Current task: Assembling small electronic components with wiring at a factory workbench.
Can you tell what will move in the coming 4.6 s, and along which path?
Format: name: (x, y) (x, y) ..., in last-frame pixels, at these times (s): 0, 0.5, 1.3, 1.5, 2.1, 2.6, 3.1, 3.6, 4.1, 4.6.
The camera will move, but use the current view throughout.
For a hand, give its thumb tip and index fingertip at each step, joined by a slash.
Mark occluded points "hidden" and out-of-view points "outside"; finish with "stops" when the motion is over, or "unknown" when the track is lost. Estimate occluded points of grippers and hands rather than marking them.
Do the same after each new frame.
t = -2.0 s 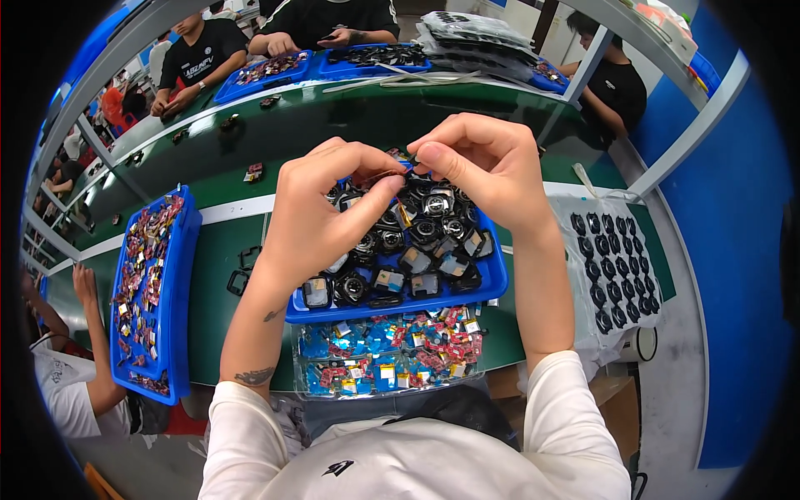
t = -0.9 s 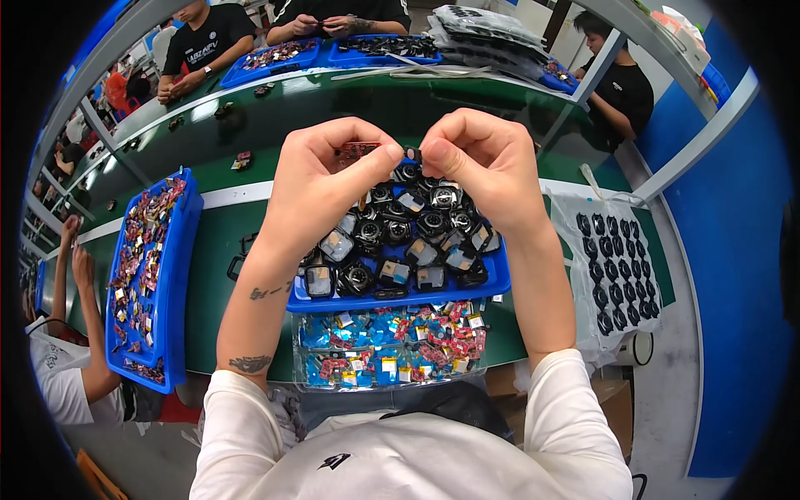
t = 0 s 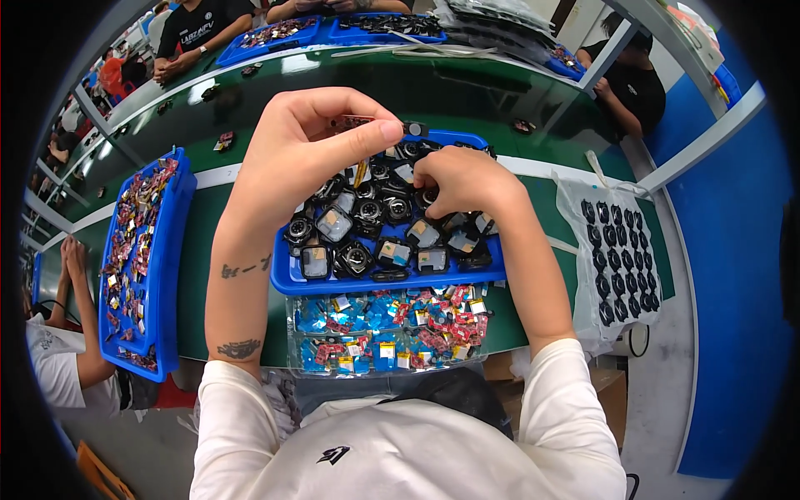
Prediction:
red circuit board with wired battery: (355, 124) (345, 118) (348, 121) (358, 124) (415, 111) (415, 107) (513, 100) (572, 142) (548, 142) (548, 142)
black watch casing: (430, 196) (400, 110) (402, 115) (404, 118) (430, 105) (421, 107) (515, 99) (574, 145) (548, 145) (548, 145)
left hand: (390, 130)/(386, 133) (385, 111)/(381, 109) (377, 111)/(378, 110) (385, 115)/(383, 108) (404, 128)/(395, 123) (402, 115)/(391, 107) (373, 91)/(368, 93) (371, 89)/(366, 96) (386, 101)/(380, 114) (410, 185)/(394, 169)
right hand: (437, 210)/(424, 183) (408, 124)/(397, 81) (403, 118)/(394, 94) (410, 110)/(405, 98) (429, 100)/(431, 85) (425, 113)/(436, 97) (523, 92)/(524, 92) (576, 141)/(576, 147) (425, 306)/(417, 286) (437, 193)/(440, 178)

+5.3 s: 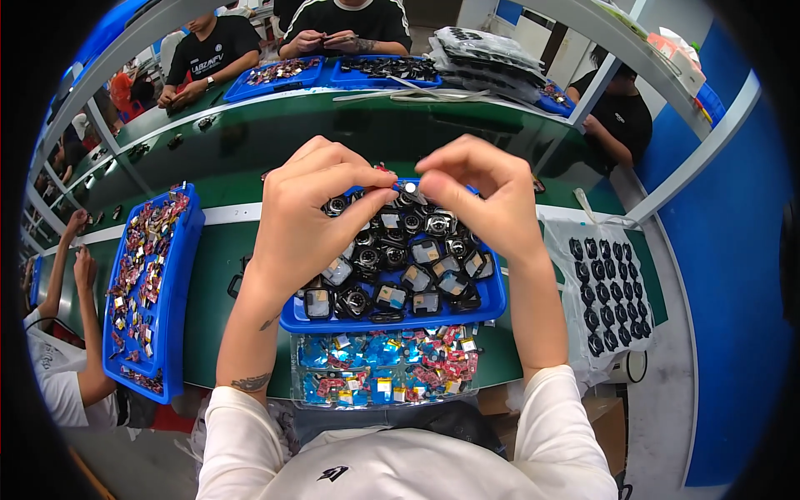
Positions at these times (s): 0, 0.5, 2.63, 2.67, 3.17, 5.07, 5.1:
red circuit board with wired battery: (380, 174) (381, 202) (352, 180) (352, 177) (364, 182) (407, 176) (407, 176)
left hand: (382, 195)/(389, 181) (389, 209)/(390, 196) (381, 182)/(378, 176) (380, 180)/(378, 174) (388, 174)/(384, 172) stops
right hand: (421, 176)/(422, 173) (424, 200)/(425, 189) (423, 173)/(421, 164) (425, 171)/(422, 161) (409, 188)/(400, 157) (419, 167)/(410, 153) (418, 167)/(411, 154)

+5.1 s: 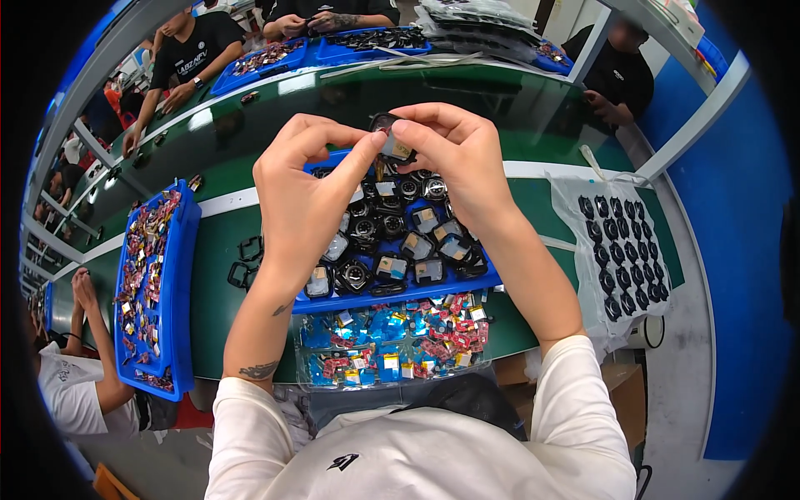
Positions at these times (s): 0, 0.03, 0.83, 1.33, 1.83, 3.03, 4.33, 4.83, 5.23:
red circuit board with wired battery: (382, 132) (382, 133) (398, 138) (555, 148) (509, 149) stops
black watch casing: (395, 139) (395, 139) (402, 138) (557, 150) (509, 152) stops
red circuit board with wired battery: hidden hidden hidden hidden hidden (391, 150) (360, 162) (359, 171) (331, 153)
left hand: (371, 141)/(363, 134) (371, 142)/(363, 136) (381, 141)/(374, 139) (353, 123)/(355, 113) (316, 133)/(351, 96) (374, 162)/(371, 135) (390, 172)/(387, 153) (388, 175)/(388, 172) (372, 156)/(368, 158)
right hand: (401, 125)/(392, 112) (401, 125)/(392, 113) (414, 130)/(411, 121) (557, 141)/(561, 152) (446, 290)/(436, 273) (397, 122)/(387, 112) (414, 138)/(416, 141) (397, 142)/(400, 148) (410, 216)/(414, 200)

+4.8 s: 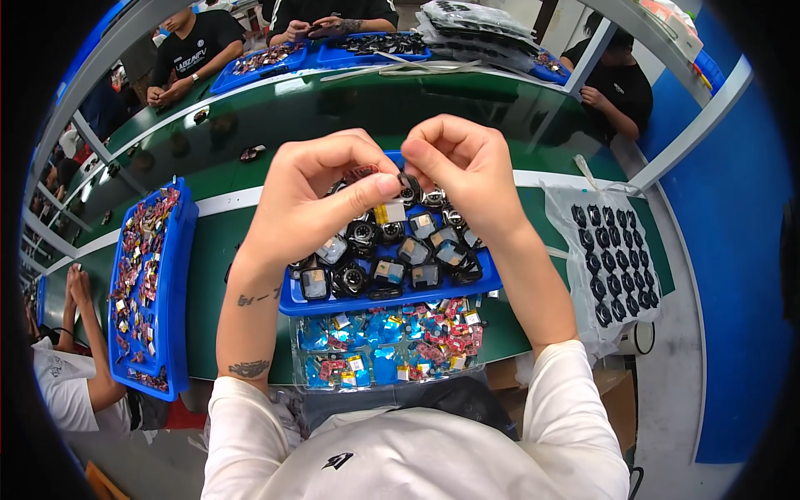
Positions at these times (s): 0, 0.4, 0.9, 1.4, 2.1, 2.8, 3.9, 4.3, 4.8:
red circuit board with wired battery: (365, 176) (339, 159) (324, 153) (351, 170) (360, 165) (395, 152) (466, 125) (532, 150) (520, 164)
black watch casing: hidden hidden (411, 237) (394, 163) (398, 164) (416, 151) (469, 124) (533, 152) (520, 166)
left hand: (394, 182)/(393, 178) (379, 162)/(374, 164) (366, 151)/(362, 153) (378, 169)/(366, 177) (383, 162)/(375, 166) (391, 158)/(390, 161) (388, 204)/(389, 192) (385, 255)/(383, 245) (384, 244)/(377, 229)
right hand: (403, 150)/(404, 155) (408, 221)/(412, 205) (410, 237)/(406, 222) (392, 170)/(378, 150) (399, 154)/(386, 141) (411, 143)/(407, 127) (477, 120)/(472, 107) (537, 144)/(542, 143) (538, 154)/(543, 163)

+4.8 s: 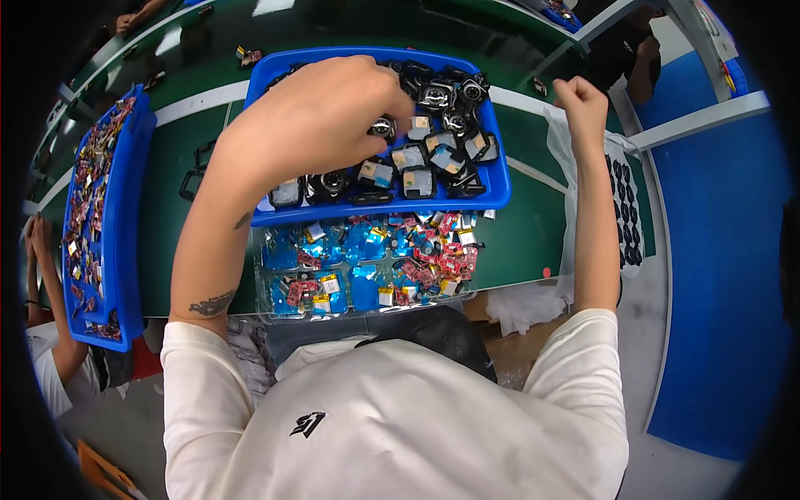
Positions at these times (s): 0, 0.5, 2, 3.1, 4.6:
red circuit board with wired battery: hidden (439, 260) (431, 102) (379, 20) (335, 8)
left hand: (376, 145)/(370, 126) (398, 123)/(408, 106) (397, 99)/(422, 86) (407, 28)/(401, 12) (387, 3)/(381, 11)
right hand: (551, 85)/(554, 96) (438, 267)/(430, 245) (443, 103)/(471, 82) (448, 17)/outside (442, 7)/outside

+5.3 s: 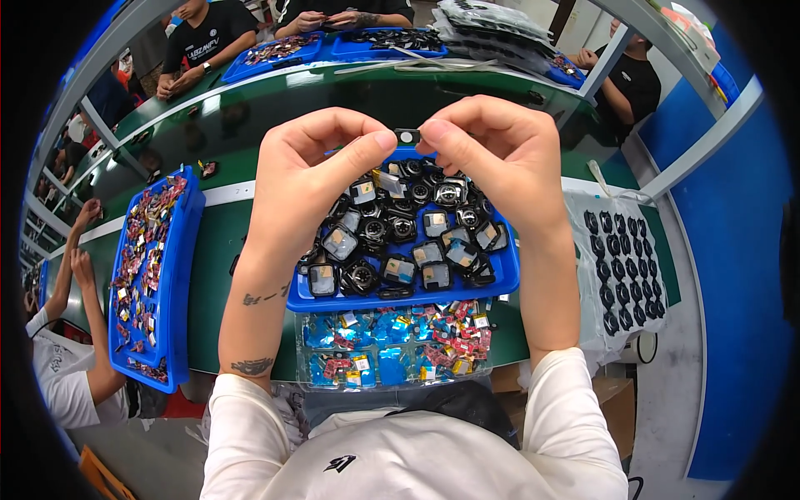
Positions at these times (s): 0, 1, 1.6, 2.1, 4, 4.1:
red circuit board with wired battery: (362, 147) (344, 142) (347, 149) (344, 140) (458, 106) (468, 105)
black watch casing: hidden (419, 211) (398, 145) (393, 135) (462, 106) (472, 105)
left hand: (388, 137)/(387, 135) (353, 128)/(363, 135) (383, 141)/(377, 137) (376, 130)/(376, 126) (367, 121)/(362, 122) (363, 119)/(359, 122)
right hand: (428, 130)/(423, 122) (417, 215)/(422, 199) (406, 132)/(397, 115) (398, 131)/(386, 108) (470, 99)/(469, 91) (479, 101)/(479, 95)

